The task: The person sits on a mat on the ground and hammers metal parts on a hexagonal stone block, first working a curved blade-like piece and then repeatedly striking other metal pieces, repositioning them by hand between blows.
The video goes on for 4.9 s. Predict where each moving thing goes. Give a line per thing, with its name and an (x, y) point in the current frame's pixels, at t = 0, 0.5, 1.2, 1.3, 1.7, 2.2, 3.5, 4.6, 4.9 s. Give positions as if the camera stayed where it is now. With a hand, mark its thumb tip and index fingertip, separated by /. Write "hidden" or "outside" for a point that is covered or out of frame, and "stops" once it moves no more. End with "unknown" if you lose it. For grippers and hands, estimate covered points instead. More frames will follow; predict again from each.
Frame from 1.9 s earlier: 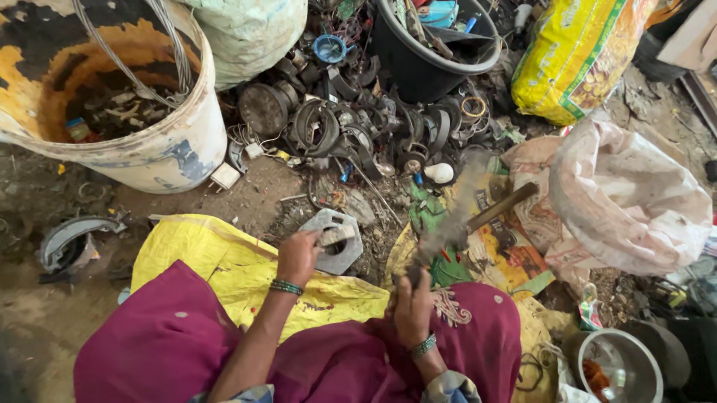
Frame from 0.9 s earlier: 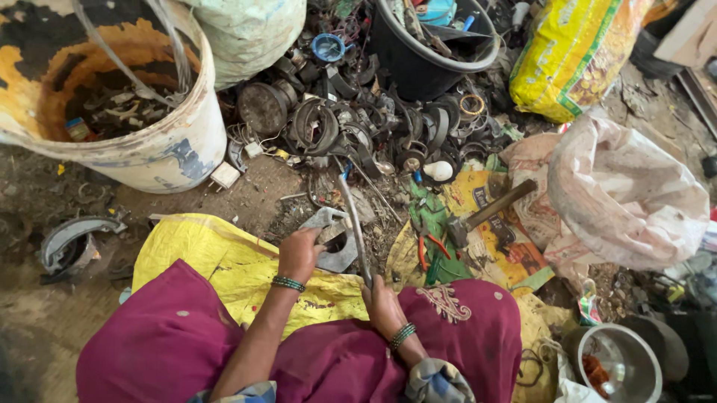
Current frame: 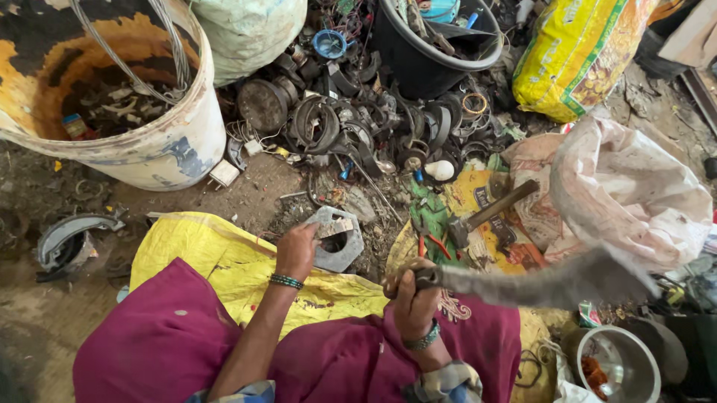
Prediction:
curved machete with dark handle: (521, 285) (412, 208) (506, 248) (424, 246) (467, 232) (402, 218) (485, 219) (397, 235) (380, 242)
small pale metal piece: (335, 227) (329, 226) (335, 231) (335, 231) (334, 229) (330, 223) (334, 230) (327, 229) (305, 222)
left hand: (318, 242)/(319, 223) (311, 240)/(312, 222) (317, 244)/(320, 227) (316, 242)/(319, 225) (316, 241)/(319, 226) (314, 241)/(313, 227) (317, 245)/(319, 227) (312, 243)/(309, 227) (319, 226)/(298, 210)
right hand: (407, 277)/(407, 275) (388, 278)/(391, 269) (414, 281)/(408, 282) (385, 279)/(385, 282) (409, 273)/(406, 274) (388, 275)/(386, 278) (422, 275)/(416, 274) (382, 278)/(383, 287) (371, 281)/(371, 290)

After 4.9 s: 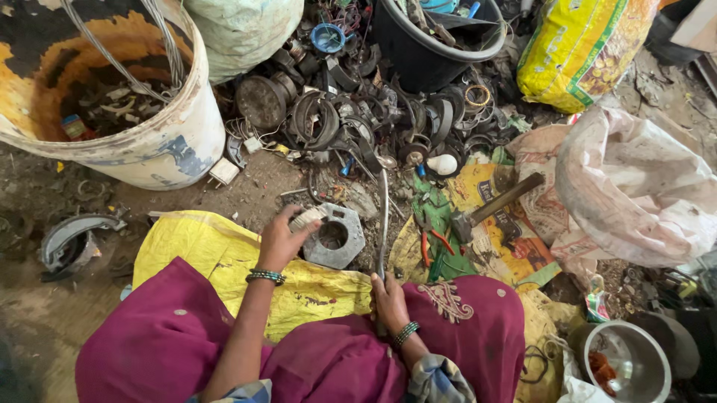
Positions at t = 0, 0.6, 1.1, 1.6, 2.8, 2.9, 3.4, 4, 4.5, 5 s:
curved machete with dark handle: (383, 237) (349, 238) (398, 238) (417, 244) (365, 239) (340, 241) (331, 235) (323, 232) (324, 219) (348, 209)
small pale metal piece: (307, 218) (310, 217) (313, 223) (315, 222) (314, 224) (307, 221) (309, 225) (304, 226) (311, 226) (318, 230)
left hand: (321, 222)/(300, 207) (297, 207)/(294, 226) (302, 208)/(295, 229) (302, 208)/(292, 231) (302, 207)/(293, 233) (296, 206)/(288, 233) (297, 204)/(292, 232) (297, 205)/(287, 231) (302, 209)/(293, 233) (307, 210)/(296, 234)
right hand: (374, 277)/(374, 286) (355, 295)/(361, 299) (371, 294)/(370, 293) (371, 295)/(369, 289) (359, 288)/(362, 289) (352, 292)/(357, 293) (343, 293)/(350, 296) (338, 282)/(342, 284) (333, 268)/(343, 272) (352, 249)/(345, 267)

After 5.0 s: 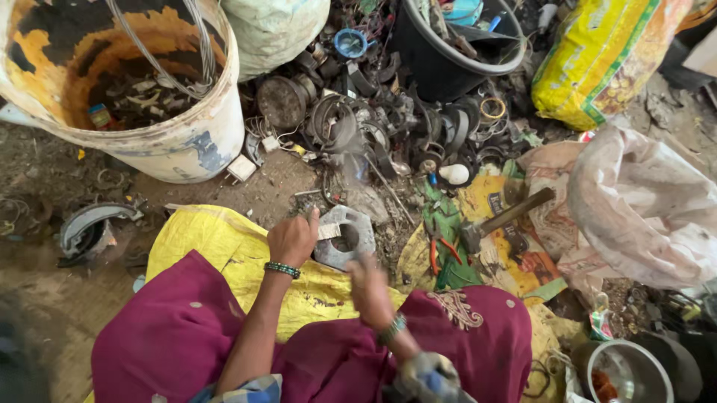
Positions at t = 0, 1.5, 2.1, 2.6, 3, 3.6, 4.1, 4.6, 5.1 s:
curved machete with dark handle: (358, 213) (462, 215) (416, 238) (436, 261) (431, 233) (433, 242) (438, 261) (385, 215) (410, 245)
small pale metal piece: (327, 232) (323, 230) (319, 230) (317, 226) (316, 225) (314, 224) (313, 223) (315, 222) hidden
left hand: (317, 212)/(304, 235) (311, 211)/(298, 236) (306, 209)/(292, 234) (303, 207)/(292, 233) (301, 208)/(289, 234) (298, 207)/(287, 233) (297, 207)/(287, 233) (300, 207)/(289, 231) (331, 204)/(307, 224)
right hand: (360, 252)/(353, 270) (397, 275)/(388, 274) (376, 288)/(370, 290) (378, 293)/(371, 292) (392, 291)/(384, 291) (381, 288)/(379, 290) (388, 286)/(379, 291) (379, 268)/(381, 275) (403, 254)/(403, 252)

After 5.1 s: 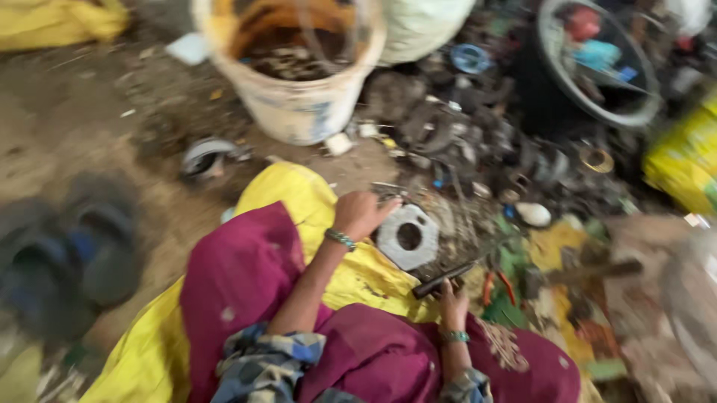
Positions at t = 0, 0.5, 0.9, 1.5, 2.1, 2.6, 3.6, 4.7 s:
curved machete with dark handle: (465, 266) (464, 252) (456, 254) (450, 249) stops
left hand: (397, 204)/(367, 215) (337, 168)/(299, 133) outside outside outside outside (373, 219)/(370, 203) (504, 353)/(509, 334)
right hand: (446, 278)/(446, 276) (440, 276)/(445, 268) (417, 279)/(424, 271) (387, 270)/(398, 267) (383, 267)/(394, 264) (384, 269)/(394, 264) (450, 256)/(430, 252) (435, 232)/(438, 230)

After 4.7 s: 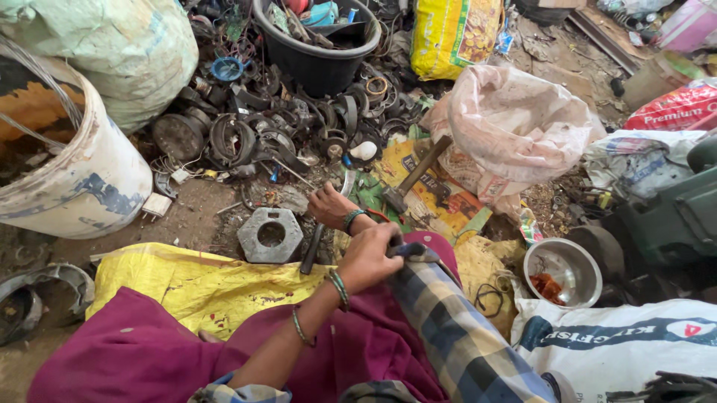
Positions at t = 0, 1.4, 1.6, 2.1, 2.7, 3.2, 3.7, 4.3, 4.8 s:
left hand: (401, 257)/(397, 241) (437, 261)/(439, 238) (426, 259)/(428, 243) (413, 274)/(408, 251) (408, 295)/(407, 263) (405, 292)/(400, 276) (405, 317)/(406, 287) (368, 294)/(371, 271) (263, 249)/(258, 239)
right hand: (315, 210)/(317, 207) (348, 169)/(348, 169) (352, 164)/(350, 164) (360, 151)/(362, 149) (391, 153)/(386, 153) (393, 168)/(384, 165) (389, 175)/(382, 177) (382, 182)/(378, 182) (308, 170)/(315, 157)

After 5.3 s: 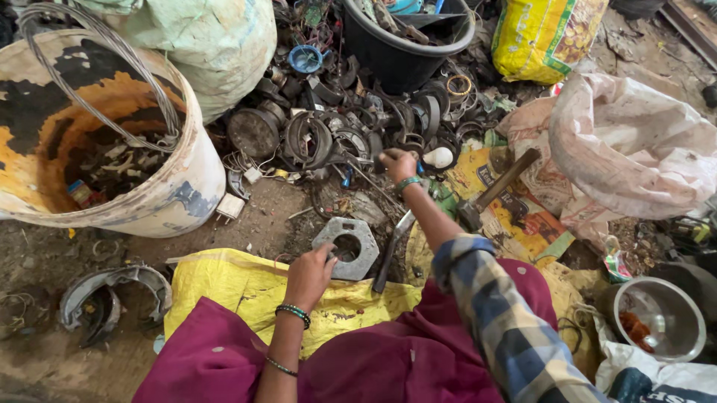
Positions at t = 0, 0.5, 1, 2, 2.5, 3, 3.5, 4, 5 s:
dark curved metal piece: (391, 156) (417, 206) (348, 256) (321, 248) (316, 249) (314, 250) (314, 253) (315, 251) (315, 242)
hammer with wooden handle: (499, 187) (499, 187) (499, 187) (496, 187) (512, 189) (504, 187) (499, 174) (486, 162) (456, 179)
left hand: (336, 259)/(332, 249) (353, 267)/(345, 247) (352, 274)/(339, 256) (327, 259)/(313, 245) (324, 267)/(312, 249) (322, 270)/(309, 251) (322, 272)/(309, 254) (324, 271)/(310, 252) (323, 266)/(315, 249)
right hand: (376, 150)/(382, 146) (430, 211)/(424, 214) (365, 266)/(355, 264) (483, 192)/(481, 186) (489, 190)/(489, 185) (486, 197)/(483, 186) (479, 188)/(474, 182) (462, 184)/(463, 176) (441, 190)/(444, 198)

